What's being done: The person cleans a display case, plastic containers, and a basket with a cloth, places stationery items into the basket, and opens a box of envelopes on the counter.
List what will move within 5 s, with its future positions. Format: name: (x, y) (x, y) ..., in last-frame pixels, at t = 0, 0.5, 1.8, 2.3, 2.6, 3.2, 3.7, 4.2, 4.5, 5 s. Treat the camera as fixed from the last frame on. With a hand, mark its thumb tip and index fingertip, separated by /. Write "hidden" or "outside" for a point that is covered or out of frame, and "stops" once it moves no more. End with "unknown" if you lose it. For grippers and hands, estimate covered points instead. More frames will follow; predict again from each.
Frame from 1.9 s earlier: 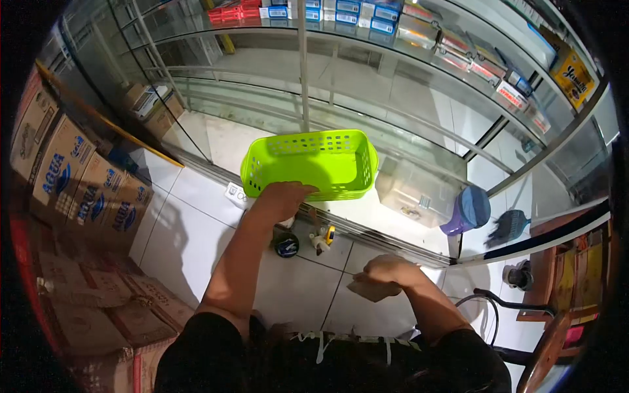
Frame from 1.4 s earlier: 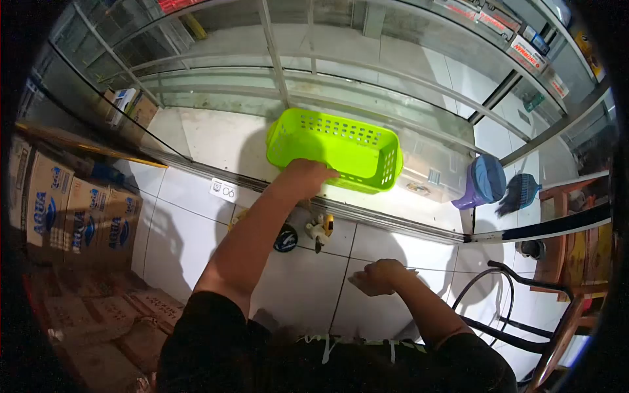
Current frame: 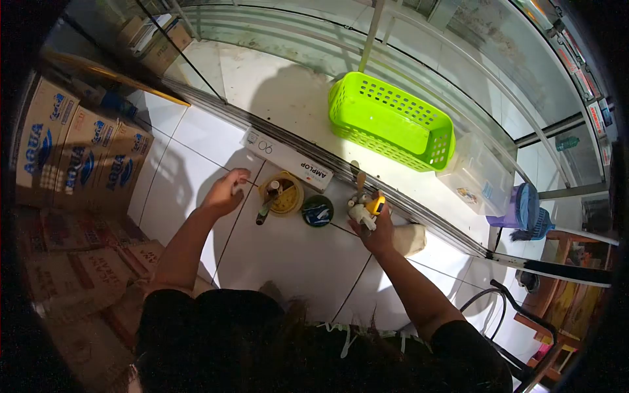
clear cup with yellow cutter and utensils: (365, 209) (420, 200) (441, 139) stops
dark round container with blue packets: (317, 210) (317, 210) (317, 210) (315, 214) (367, 170) (392, 125) (399, 130) stops
stack of tape rolls holding tools: (281, 194) (273, 197) (277, 195) (278, 193) (276, 192) (261, 165) (367, 80) (375, 81) (375, 95) (371, 100)
left hand: (244, 192)/(247, 168) (273, 219)/(263, 177) (288, 216)/(269, 179) (286, 216)/(267, 179) (285, 214)/(265, 177) (249, 184)/(242, 150) (362, 105)/(348, 56) (376, 103)/(364, 77) (378, 118)/(354, 81) (260, 168)/(265, 139)
right hand: (351, 223)/(376, 193) (409, 221)/(446, 176) (337, 226)/(355, 198) (315, 229)/(323, 197) (358, 191)/(386, 146) (382, 137)/(403, 117) (384, 246)/(383, 236) (409, 180)/(418, 161) (395, 160)/(403, 144) (380, 254)/(374, 241)

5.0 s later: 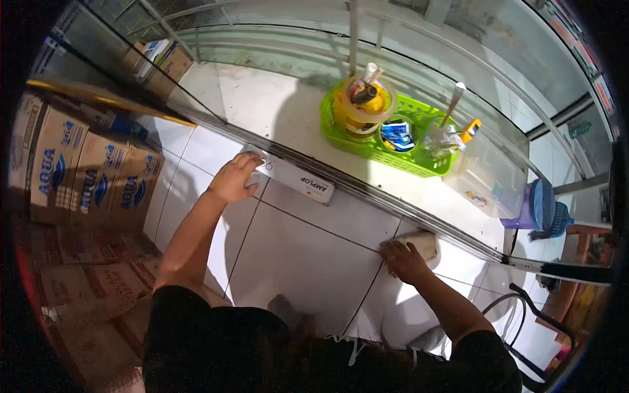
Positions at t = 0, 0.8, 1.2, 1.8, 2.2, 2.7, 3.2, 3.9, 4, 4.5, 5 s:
beige cleaning cloth: (417, 248) (359, 263) (407, 253) hidden hidden hidden hidden hidden hidden hidden hidden
white and blue AMPLOP envelope box: (288, 176) (300, 195) (322, 217) (481, 285) hidden hidden hidden hidden hidden hidden hidden
left hand: (261, 185)/(263, 156) (276, 198)/(283, 184) (294, 234)/(306, 207) unknown
right hand: (389, 265)/(382, 252) (366, 270)/(366, 248) (417, 258)/(418, 226) unknown

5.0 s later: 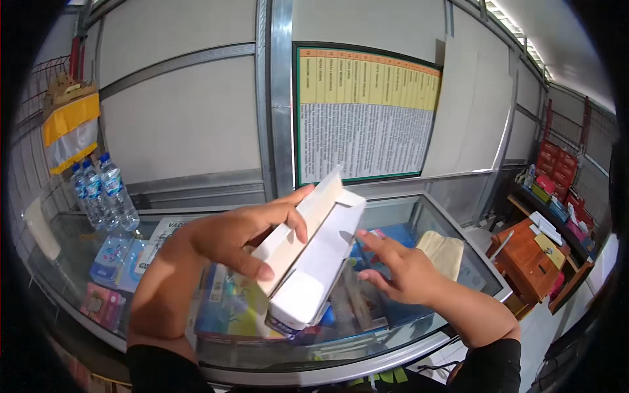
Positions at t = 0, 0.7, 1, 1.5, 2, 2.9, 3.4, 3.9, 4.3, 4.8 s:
beige cleaning cloth: (439, 255) (439, 255) (439, 255) (431, 269) (425, 242) (424, 255) stops
white and blue AMPLOP envelope box: (312, 255) (303, 251) (306, 252) (297, 244) (328, 254) (323, 255) (317, 253) (313, 258) (310, 257) (316, 254)
left hand: (267, 285)/(308, 243) (284, 233)/(288, 224) (290, 273)/(289, 248) (266, 254)/(283, 213) (286, 261)/(304, 236) (268, 251)/(270, 235) (230, 249)/(224, 252) (224, 248)/(212, 232) (294, 225)/(299, 207) (320, 260)/(330, 239)
right hand: (364, 279)/(359, 243) (361, 280)/(349, 239) (350, 289)/(332, 257) (425, 240)/(427, 220) (435, 210)/(434, 199) (398, 232)/(408, 210) (383, 234)/(381, 238) (382, 238)/(393, 196) (351, 286)/(341, 246) (359, 287)/(347, 264)

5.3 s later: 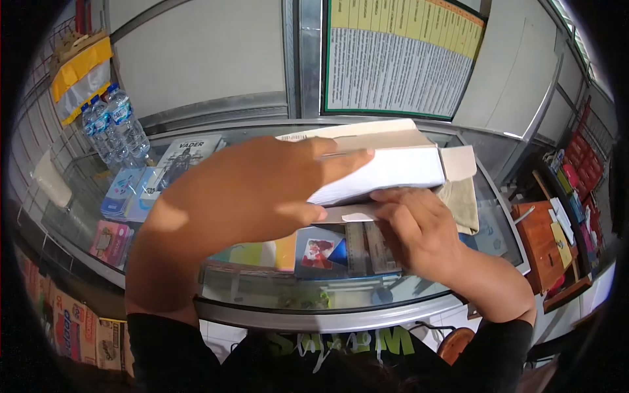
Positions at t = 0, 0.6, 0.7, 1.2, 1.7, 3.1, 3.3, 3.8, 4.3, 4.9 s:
white and blue AMPLOP envelope box: (349, 177) (352, 202) (349, 201) (339, 195) (333, 193) (339, 200) (340, 199) (339, 194) stops
left hand: (318, 205)/(359, 160) (301, 235)/(344, 165) (296, 259)/(350, 146) (350, 200)/(389, 157) (346, 209)/(389, 170) (351, 222)/(393, 181) (351, 223)/(393, 182) (347, 220)/(390, 177) (346, 218)/(391, 177) unknown
right hand: (383, 225)/(384, 207) (387, 244)/(380, 236) (383, 236)/(378, 228) (392, 244)/(380, 235) (404, 228)/(398, 204) (399, 247)/(396, 216) (402, 247)/(395, 201) (399, 246)/(387, 203) (400, 246)/(390, 209) (398, 251)/(393, 217)

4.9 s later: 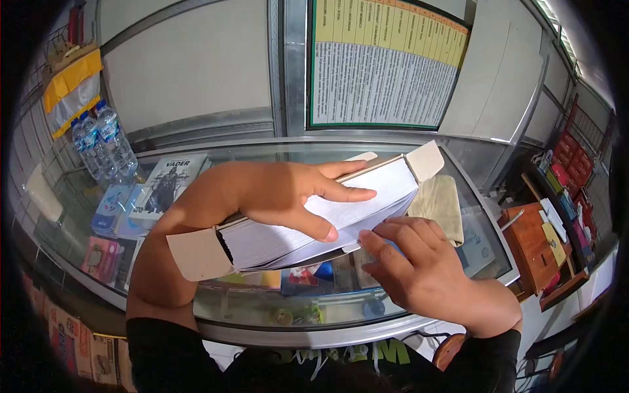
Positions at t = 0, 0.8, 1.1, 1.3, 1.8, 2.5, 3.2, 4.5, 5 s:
white and blue AMPLOP envelope box: (316, 216) (319, 217) (320, 217) (322, 223) (323, 228) (320, 219) (321, 220) (325, 228) (325, 226)

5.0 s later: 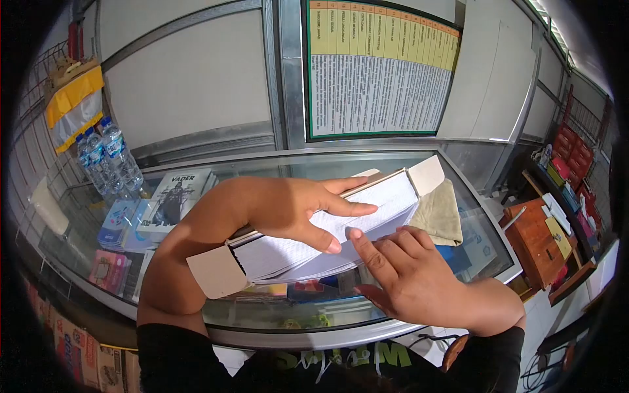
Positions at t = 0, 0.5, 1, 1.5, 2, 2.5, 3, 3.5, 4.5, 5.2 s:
left hand: (330, 249)/(370, 211) (329, 249)/(370, 211) (327, 245)/(368, 208) (321, 240)/(369, 205) (323, 242)/(376, 209) (327, 251)/(376, 215) (322, 245)/(372, 209) (325, 246)/(370, 211) (322, 250)/(370, 208) (333, 259)/(372, 214)
right hand: (369, 289)/(362, 236) (370, 291)/(359, 240) (370, 287)/(359, 241) (369, 284)/(363, 247) (368, 287)/(359, 242) (374, 302)/(370, 277) (429, 363)/(431, 357) (446, 364)/(449, 358) (466, 340)/(471, 333) (366, 264)/(356, 255)

